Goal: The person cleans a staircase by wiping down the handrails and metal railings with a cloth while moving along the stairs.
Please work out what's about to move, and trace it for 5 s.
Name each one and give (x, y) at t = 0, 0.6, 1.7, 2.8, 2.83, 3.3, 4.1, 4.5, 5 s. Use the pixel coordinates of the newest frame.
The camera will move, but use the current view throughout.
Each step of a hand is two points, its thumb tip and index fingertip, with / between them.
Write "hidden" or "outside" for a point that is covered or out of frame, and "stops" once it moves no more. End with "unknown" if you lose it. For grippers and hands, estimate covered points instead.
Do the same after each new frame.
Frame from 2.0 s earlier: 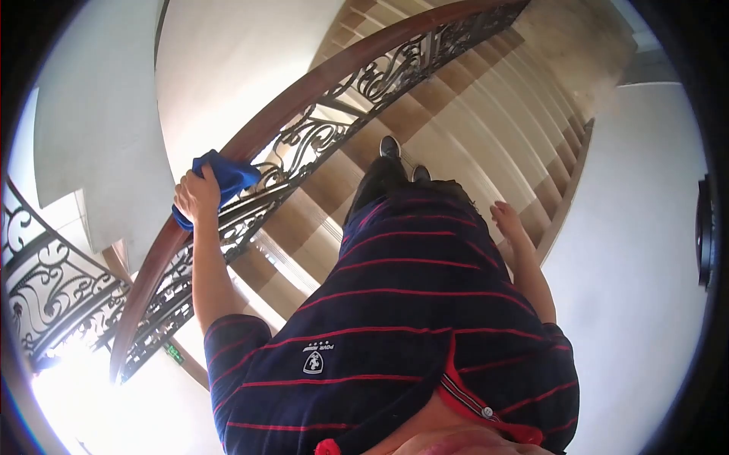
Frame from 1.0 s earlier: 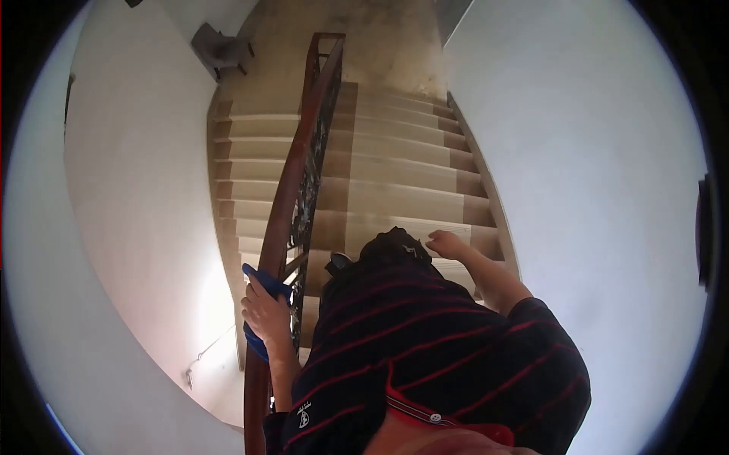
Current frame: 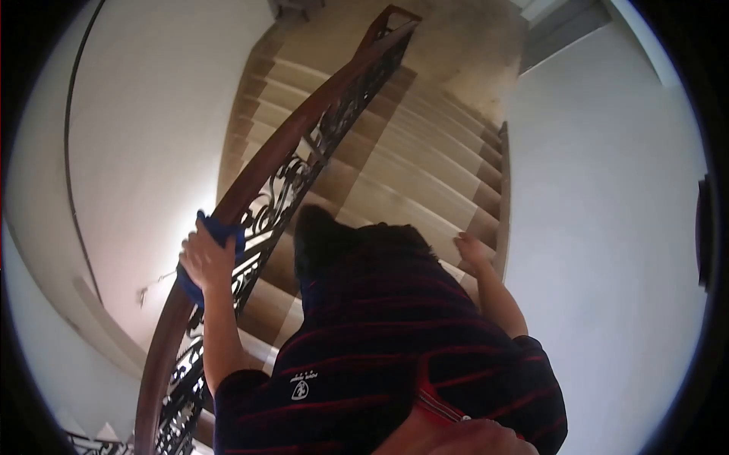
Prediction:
blue cleaning cloth: (216, 248) (221, 225) (219, 226) (250, 205) (250, 206) (228, 237) (208, 285) (198, 303) (229, 287)
left hand: (230, 240)/(199, 220) (241, 219)/(214, 209) (232, 184)/(219, 197) (245, 176)/(239, 189) (245, 176)/(239, 189) (196, 231)/(200, 238) (181, 281)/(170, 301) (211, 310)/(208, 318) (215, 302)/(213, 297)
right hand: (456, 241)/(460, 239) (450, 236)/(454, 242) (258, 145)/(262, 141) (265, 146)/(264, 144) (265, 146)/(264, 143) (221, 144)/(218, 144) (239, 217)/(204, 214) (177, 315)/(153, 299) (178, 326)/(152, 313)

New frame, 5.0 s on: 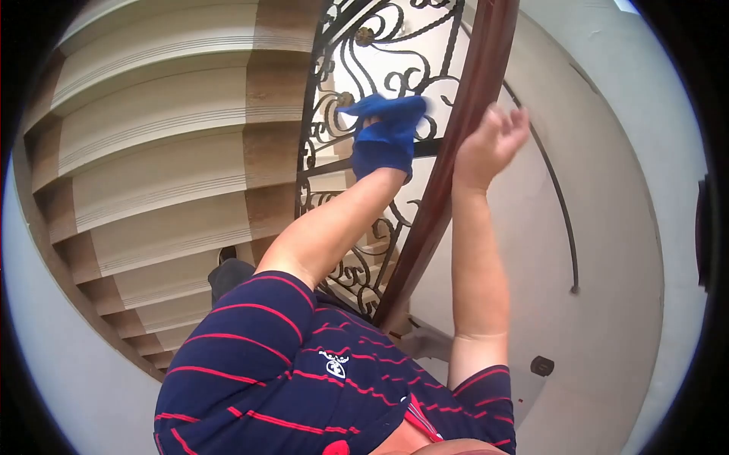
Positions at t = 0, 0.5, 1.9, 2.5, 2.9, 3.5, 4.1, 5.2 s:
blue cleaning cloth: (385, 134) (410, 105) (408, 68) (447, 29) (453, 18) (448, 50) (450, 16) outside
left hand: (403, 110)/(402, 112) (461, 104)/(449, 105) (438, 71)/(439, 70) (487, 40)/(483, 42) (485, 19)/(478, 14) (482, 50)/(476, 46) (482, 21)/(472, 19) (517, 6)/outside
right hand: (498, 107)/(519, 109) (467, 85)/(501, 90) (467, 88)/(500, 91) (466, 94)/(505, 94) stops

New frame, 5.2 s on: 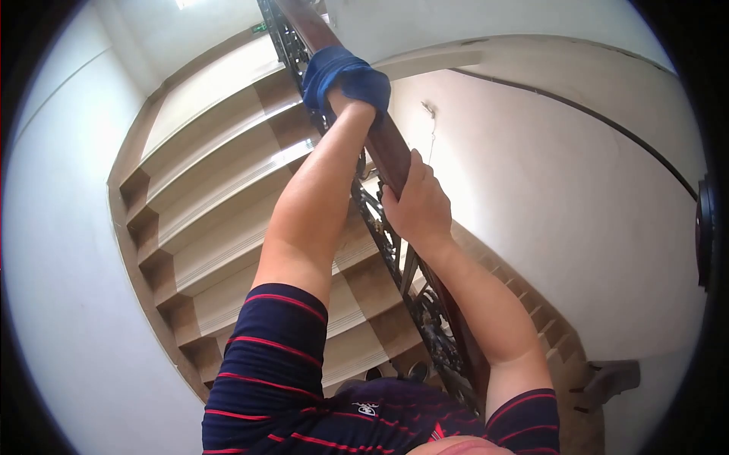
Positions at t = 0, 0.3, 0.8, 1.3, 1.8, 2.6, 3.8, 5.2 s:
blue cleaning cloth: (345, 82) (362, 110) (394, 164) (380, 139) (356, 107) (386, 196) (409, 179) (464, 325)
left hand: (375, 75)/(350, 63) (394, 111)/(379, 105) (417, 177)/(410, 175) (400, 141)/(393, 134) (371, 99)/(363, 99) (411, 179)/(411, 173) (434, 189)/(431, 188) (483, 351)/(488, 345)
right hand: (394, 190)/(422, 154) (392, 195)/(422, 152) (431, 278)/(461, 232) (455, 330)/(486, 301) (456, 329)/(485, 300) (456, 329)/(484, 302) (454, 330)/(484, 302) (498, 361)/(500, 352)

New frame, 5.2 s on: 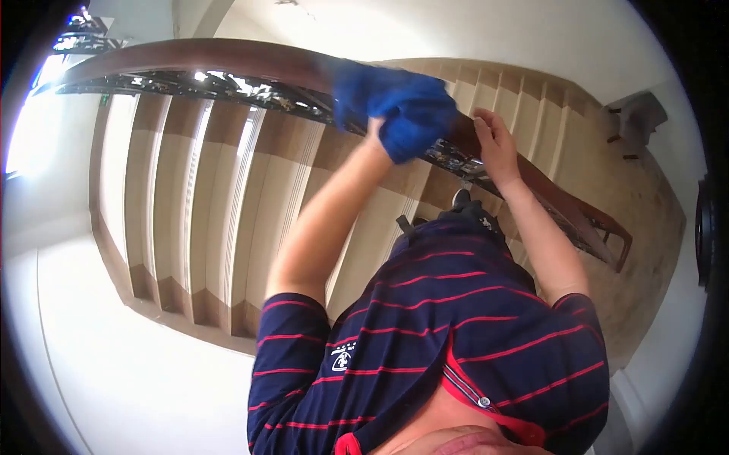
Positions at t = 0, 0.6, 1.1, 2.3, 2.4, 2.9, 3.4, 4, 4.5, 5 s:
blue cleaning cloth: (396, 106) (515, 154) (502, 116) (426, 127) (414, 129) (398, 146) (412, 139) (408, 147) (406, 140) (407, 148)
left hand: (440, 115)/(443, 107) (514, 178)/(517, 172) (202, 46)/(175, 41) (157, 45)/(132, 58) (156, 44)/(141, 57) (153, 45)/(151, 53) (149, 46)/(141, 55) (144, 52)/(139, 58) (146, 51)/(139, 60) (139, 56)/(132, 66)
right hand: (482, 121)/(479, 112) (469, 142)/(461, 128) (487, 121)/(482, 109) (410, 118)/(406, 121) (396, 127)/(393, 120) (397, 149)/(392, 144) (400, 148)/(397, 147) (405, 152)/(400, 151) (404, 146)/(398, 142) (405, 158)/(401, 157)

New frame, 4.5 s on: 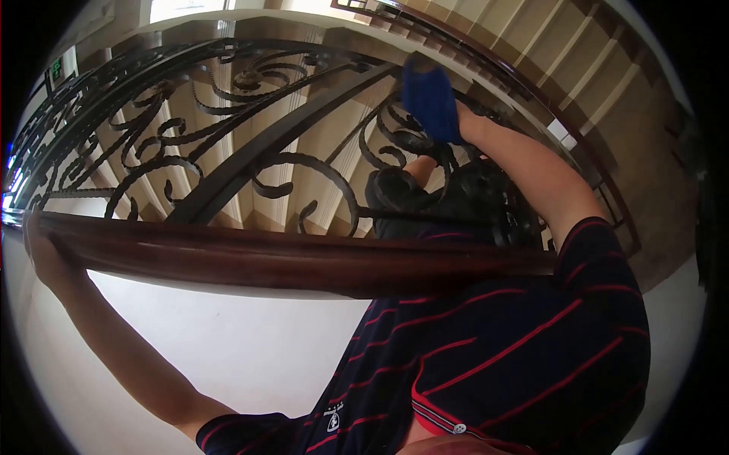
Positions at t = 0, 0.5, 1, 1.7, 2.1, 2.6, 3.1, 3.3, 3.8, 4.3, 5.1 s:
blue cleaning cloth: (431, 102) (429, 105) (434, 101) (436, 99) (434, 105) (358, 80) (270, 154) (286, 141) (263, 48) (265, 68) (276, 65)
left hand: (35, 214)/(37, 204) (35, 215)/(37, 206) (35, 212)/(38, 199) (37, 198)/(37, 189) (36, 204)/(35, 194) (35, 201)/(33, 195) (34, 201)/(31, 204) (35, 202)/(32, 205) (33, 206)/(31, 201) stops
right hand: (425, 113)/(418, 102) (425, 121)/(420, 114) (425, 116)/(419, 103) (429, 110)/(422, 97) (427, 110)/(424, 106) (342, 70)/(333, 55) (253, 164)/(230, 156) (262, 154)/(246, 150) (244, 48)/(240, 43) (271, 69)/(270, 66) (270, 79)/(269, 76)

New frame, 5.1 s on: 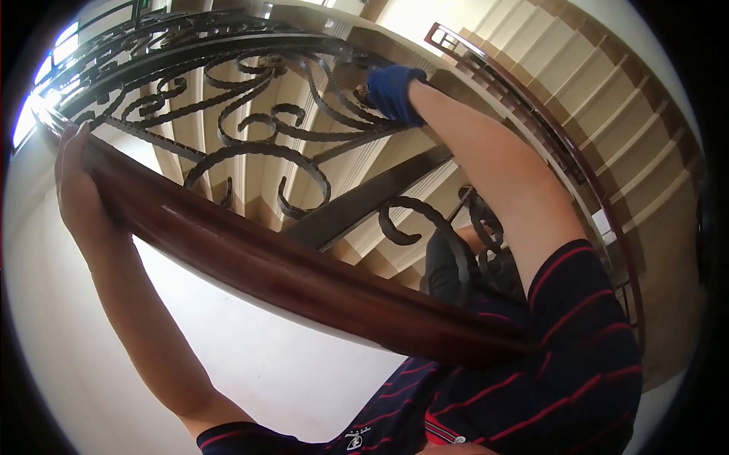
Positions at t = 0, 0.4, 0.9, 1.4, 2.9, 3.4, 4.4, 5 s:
blue cleaning cloth: (393, 91) (422, 103) (362, 89) (377, 93) (373, 82) (384, 93) (295, 102) (261, 96)
right hand: (384, 103)/(382, 99) (411, 112)/(410, 106) (376, 77)/(378, 72) (376, 80)/(376, 84) (377, 76)/(381, 70) (392, 84)/(397, 82) (304, 106)/(314, 111) (272, 118)/(281, 115)

